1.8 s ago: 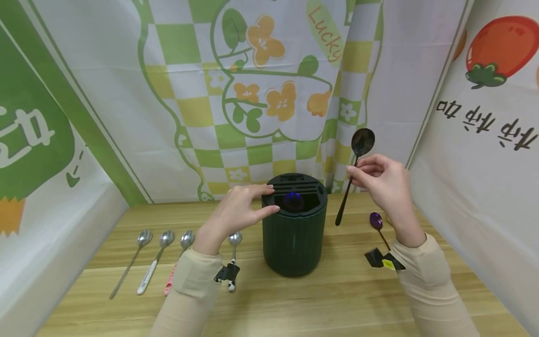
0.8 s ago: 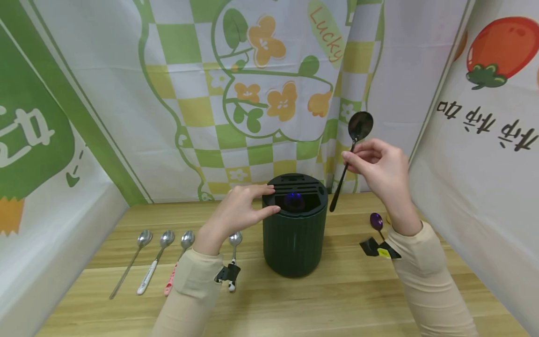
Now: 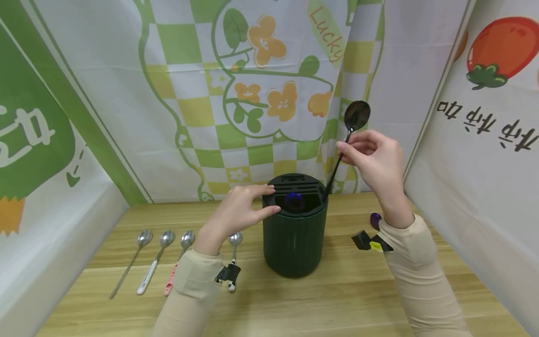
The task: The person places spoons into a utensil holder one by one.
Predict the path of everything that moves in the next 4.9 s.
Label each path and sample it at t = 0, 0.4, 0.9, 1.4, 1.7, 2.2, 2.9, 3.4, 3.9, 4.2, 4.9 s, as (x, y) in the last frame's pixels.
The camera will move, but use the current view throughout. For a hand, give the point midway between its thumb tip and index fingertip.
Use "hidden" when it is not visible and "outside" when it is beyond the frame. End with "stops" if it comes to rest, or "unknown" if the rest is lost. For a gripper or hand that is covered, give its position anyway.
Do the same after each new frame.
black spoon: (344, 145) (337, 145) (329, 151) (325, 157) (324, 160) (320, 167) (318, 169) (317, 170) (317, 170) (316, 171) hidden
right hand: (333, 145) (326, 145) (319, 150) (316, 154) (315, 156) (311, 162) (308, 170) (306, 175) (306, 178) (306, 180) (315, 182)

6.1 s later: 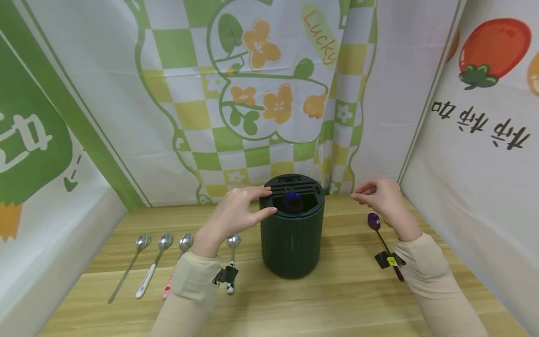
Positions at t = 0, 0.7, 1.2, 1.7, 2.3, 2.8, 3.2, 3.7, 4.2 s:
right hand: (345, 195) (358, 208) (365, 218) (369, 225) (371, 232) (371, 235) stops

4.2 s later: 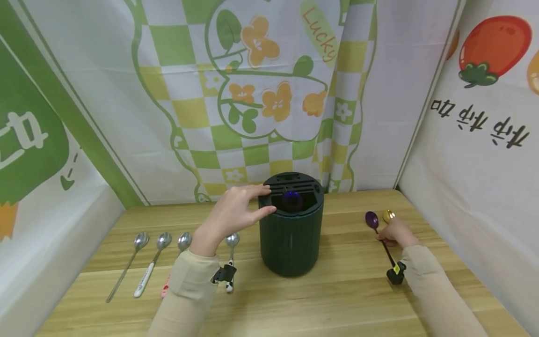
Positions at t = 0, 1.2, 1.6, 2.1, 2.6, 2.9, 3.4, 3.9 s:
purple spoon: (384, 243) (382, 243) (381, 243) (379, 240) (376, 235) (375, 233) (373, 230) (370, 226)
right hand: (370, 236) (369, 235) (369, 234) (368, 233) (364, 229) (362, 226) (359, 221) (356, 217)

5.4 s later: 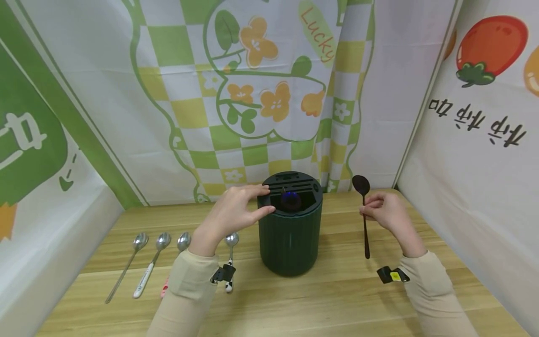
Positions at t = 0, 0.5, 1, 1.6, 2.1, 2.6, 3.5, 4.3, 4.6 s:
purple spoon: (365, 214) (360, 209) (360, 203) (358, 196) (355, 190) (352, 185) (347, 176) (337, 163) (334, 158)
right hand: (353, 205) (350, 200) (349, 195) (348, 189) (344, 184) (341, 179) (336, 171) (327, 159) (323, 155)

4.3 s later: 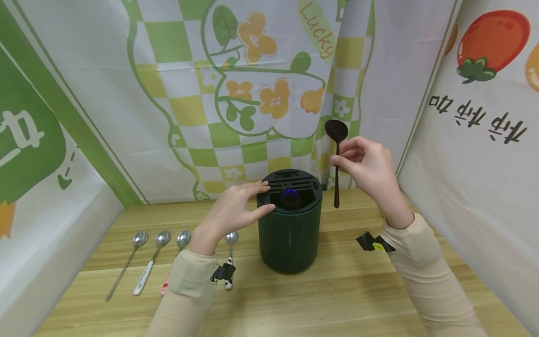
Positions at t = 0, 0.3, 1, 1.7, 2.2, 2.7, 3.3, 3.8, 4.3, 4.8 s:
purple spoon: (337, 160) (333, 155) (324, 147) (315, 148) (313, 156) (313, 160) (312, 164) (311, 166) (309, 170) hidden
right hand: (327, 157) (323, 153) (314, 145) (304, 146) (304, 151) (303, 155) (303, 161) (300, 168) (299, 175) (314, 178)

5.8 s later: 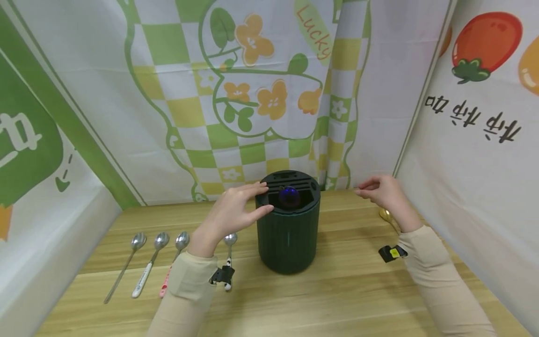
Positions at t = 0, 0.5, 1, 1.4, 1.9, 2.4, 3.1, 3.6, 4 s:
gold spoon: (393, 225) (393, 225) (393, 225) (393, 225) (393, 225) (393, 225) (400, 234) stops
right hand: (348, 189) (362, 199) (371, 208) (376, 213) (381, 221) (384, 225) stops

